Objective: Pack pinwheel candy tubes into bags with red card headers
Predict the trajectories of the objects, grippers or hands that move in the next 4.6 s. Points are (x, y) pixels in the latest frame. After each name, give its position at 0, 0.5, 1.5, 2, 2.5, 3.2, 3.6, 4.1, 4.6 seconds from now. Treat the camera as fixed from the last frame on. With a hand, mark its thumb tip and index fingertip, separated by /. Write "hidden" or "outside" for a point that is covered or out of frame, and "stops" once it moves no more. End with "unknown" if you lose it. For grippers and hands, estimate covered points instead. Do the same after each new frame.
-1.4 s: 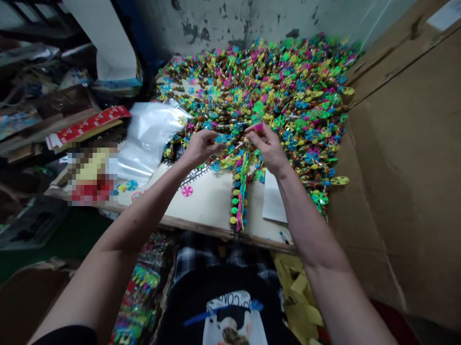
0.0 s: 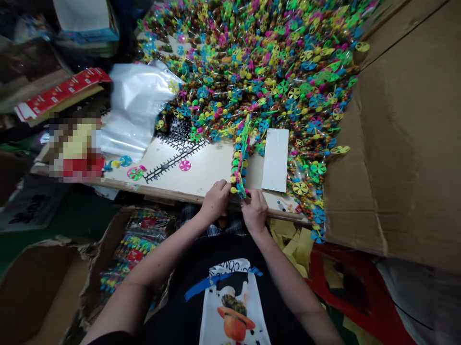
candy tube with pink pinwheel: hidden hidden hidden hidden (281, 98) (283, 143) (266, 193) (257, 200) (249, 201)
candy tube with pink pinwheel: hidden hidden hidden hidden hidden (242, 93) (220, 176) (227, 193) (237, 199)
left hand: (223, 193)/(231, 193) (226, 195)/(233, 188) (245, 175)/(243, 150) (219, 105)/(228, 106) (242, 111)/(247, 109) (243, 103)/(244, 100) (224, 177)/(221, 176) (223, 196)/(232, 187) (233, 201)/(234, 200)
right hand: (243, 194)/(242, 195) (242, 198)/(240, 191) (256, 116)/(254, 121) (248, 105)/(250, 110) (277, 93)/(278, 99) (280, 145)/(282, 141) (262, 198)/(265, 190) (253, 203)/(253, 199) (245, 202)/(246, 199)

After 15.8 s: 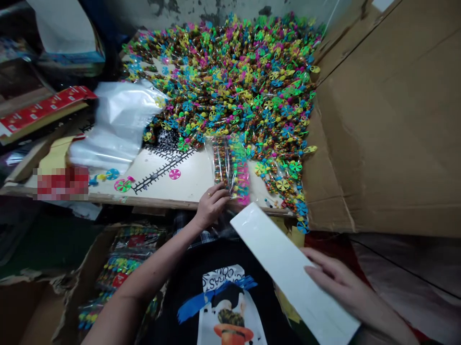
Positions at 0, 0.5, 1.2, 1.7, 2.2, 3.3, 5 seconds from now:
row of pinwheel candy tubes: (230, 170) (229, 171) (229, 176) (225, 187) (225, 187) (222, 185) (222, 185)
clear plastic bag: (229, 174) (229, 176) (230, 185) (226, 198) (226, 198) (219, 198) (221, 199)
white rectangular card: (292, 273) (259, 160) stops
left hand: (227, 199)/(231, 200) (215, 212)/(205, 198) (208, 213)/(200, 203) (196, 223)/(199, 224) (211, 236)/(208, 239) (203, 271)/(205, 268) (185, 242)/(185, 232)
right hand: (299, 260)/(284, 248) (252, 200)/(253, 186) (253, 201)/(250, 198) (255, 216)/(250, 214) (221, 227)/(215, 209) (204, 262)/(205, 262) unknown

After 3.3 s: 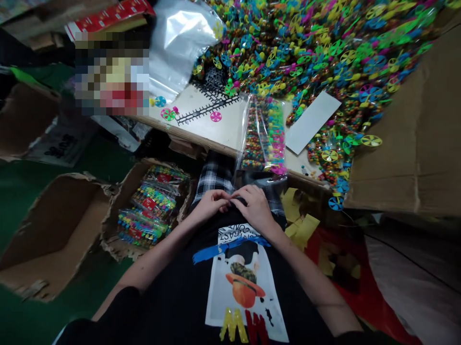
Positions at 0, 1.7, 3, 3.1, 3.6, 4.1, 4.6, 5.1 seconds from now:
row of pinwheel candy tubes: (264, 135) (264, 135) (269, 138) (268, 139) (267, 138) (267, 138) (267, 130) (251, 117)
clear plastic bag: (262, 144) (263, 147) (265, 141) (265, 141) (266, 138) (266, 138) (265, 129) (252, 115)
left hand: (229, 203)/(232, 202) (219, 175)/(218, 170) (231, 158)/(231, 171) (231, 157)/(229, 170) (231, 159)/(233, 159) (272, 174)/(272, 149) (271, 174)/(270, 146) (221, 127)/(225, 129)

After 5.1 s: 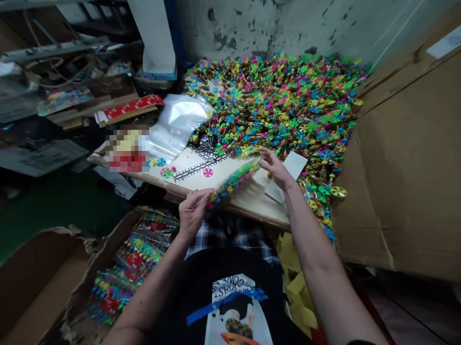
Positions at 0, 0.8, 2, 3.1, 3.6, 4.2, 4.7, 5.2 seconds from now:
row of pinwheel candy tubes: (234, 182) (245, 195) (238, 186) stops
clear plastic bag: (234, 182) (245, 195) (238, 186) stops
red header label: hidden hidden hidden (240, 198) (244, 211) (238, 208) (229, 209) (219, 198)
yellow backing paper strip: hidden hidden hidden hidden (232, 222) hidden hidden (210, 222)
left hand: (209, 195)/(213, 194) (221, 161)/(221, 168) unknown
right hand: (256, 161)/(258, 153) (276, 174)/(278, 181) (258, 174)/(261, 175) (255, 198)/(250, 200) (247, 201)/(243, 195) (236, 201)/(235, 203) (229, 200)/(232, 203) (218, 183)/(228, 183)

